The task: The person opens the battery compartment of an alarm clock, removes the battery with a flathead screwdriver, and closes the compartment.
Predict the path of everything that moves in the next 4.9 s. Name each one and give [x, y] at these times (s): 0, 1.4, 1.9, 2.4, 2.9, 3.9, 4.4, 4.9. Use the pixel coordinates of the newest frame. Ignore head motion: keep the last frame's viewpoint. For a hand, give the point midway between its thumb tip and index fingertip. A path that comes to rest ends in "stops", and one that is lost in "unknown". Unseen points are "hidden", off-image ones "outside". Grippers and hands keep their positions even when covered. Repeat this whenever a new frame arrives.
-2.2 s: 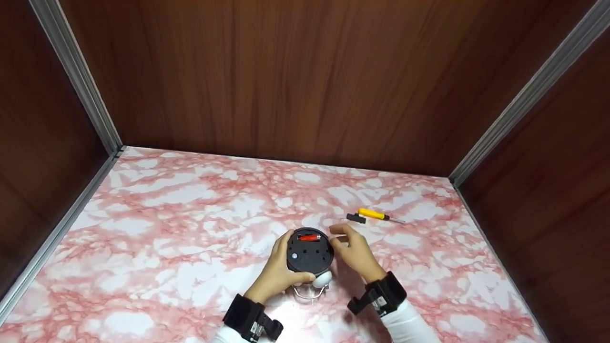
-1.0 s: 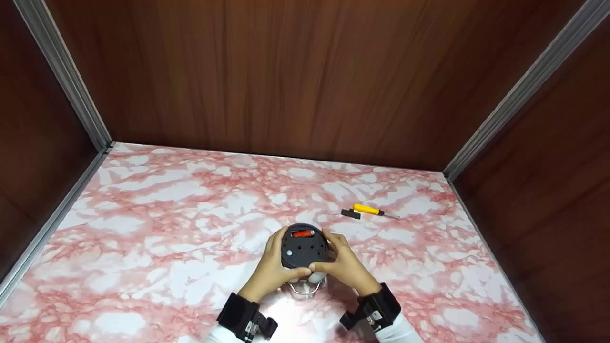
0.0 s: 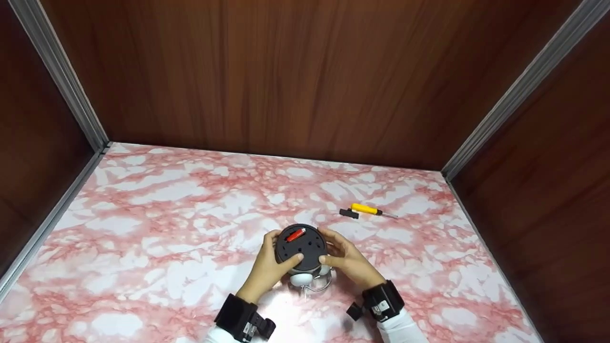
right hand: [323, 241] [324, 238] [312, 235] [299, 235] [293, 235] [302, 232] stops

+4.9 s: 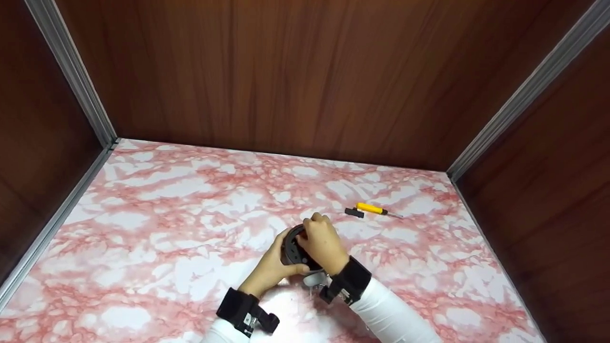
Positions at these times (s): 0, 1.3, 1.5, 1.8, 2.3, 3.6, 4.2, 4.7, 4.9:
red battery: hidden [319, 226] [327, 223] [337, 221] [355, 217] [379, 217] [377, 218] hidden hidden
right hand: [307, 231] [319, 224] [326, 222] [336, 220] [352, 215] [377, 214] stops

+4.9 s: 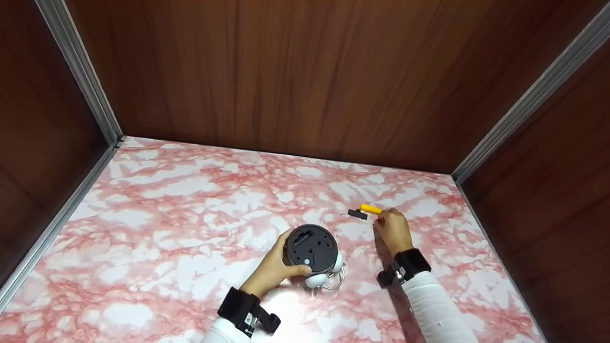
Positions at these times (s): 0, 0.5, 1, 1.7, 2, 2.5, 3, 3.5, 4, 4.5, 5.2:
right hand: [381, 218] [382, 219] [381, 218] [381, 219] [382, 220] [377, 223] [360, 233] [341, 249] [338, 256] [339, 257] [334, 261]

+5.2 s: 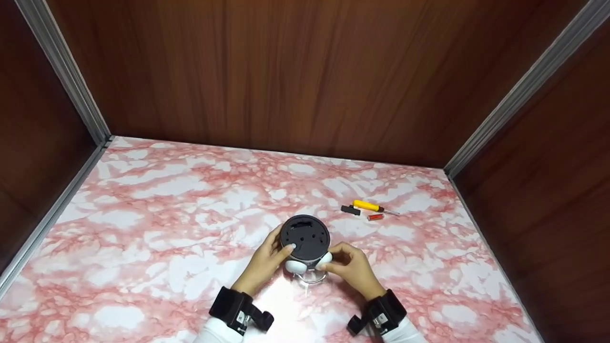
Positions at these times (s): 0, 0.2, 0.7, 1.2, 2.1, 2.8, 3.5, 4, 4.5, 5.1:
right hand: [327, 257] [325, 260] [324, 261] [324, 260] [336, 240] [352, 208] stops

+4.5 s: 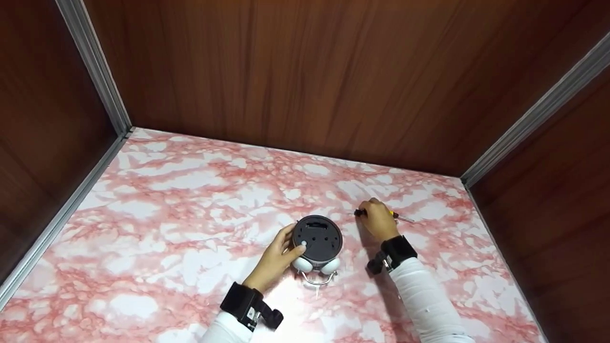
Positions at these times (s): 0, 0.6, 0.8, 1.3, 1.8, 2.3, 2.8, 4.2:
black battery cover: [361, 212] [362, 215] [361, 215] [357, 216] [353, 214] [345, 209] [334, 209] [315, 221]
right hand: [365, 210] [368, 211] [367, 210] [362, 211] [358, 209] [351, 201] [339, 202] [317, 216]

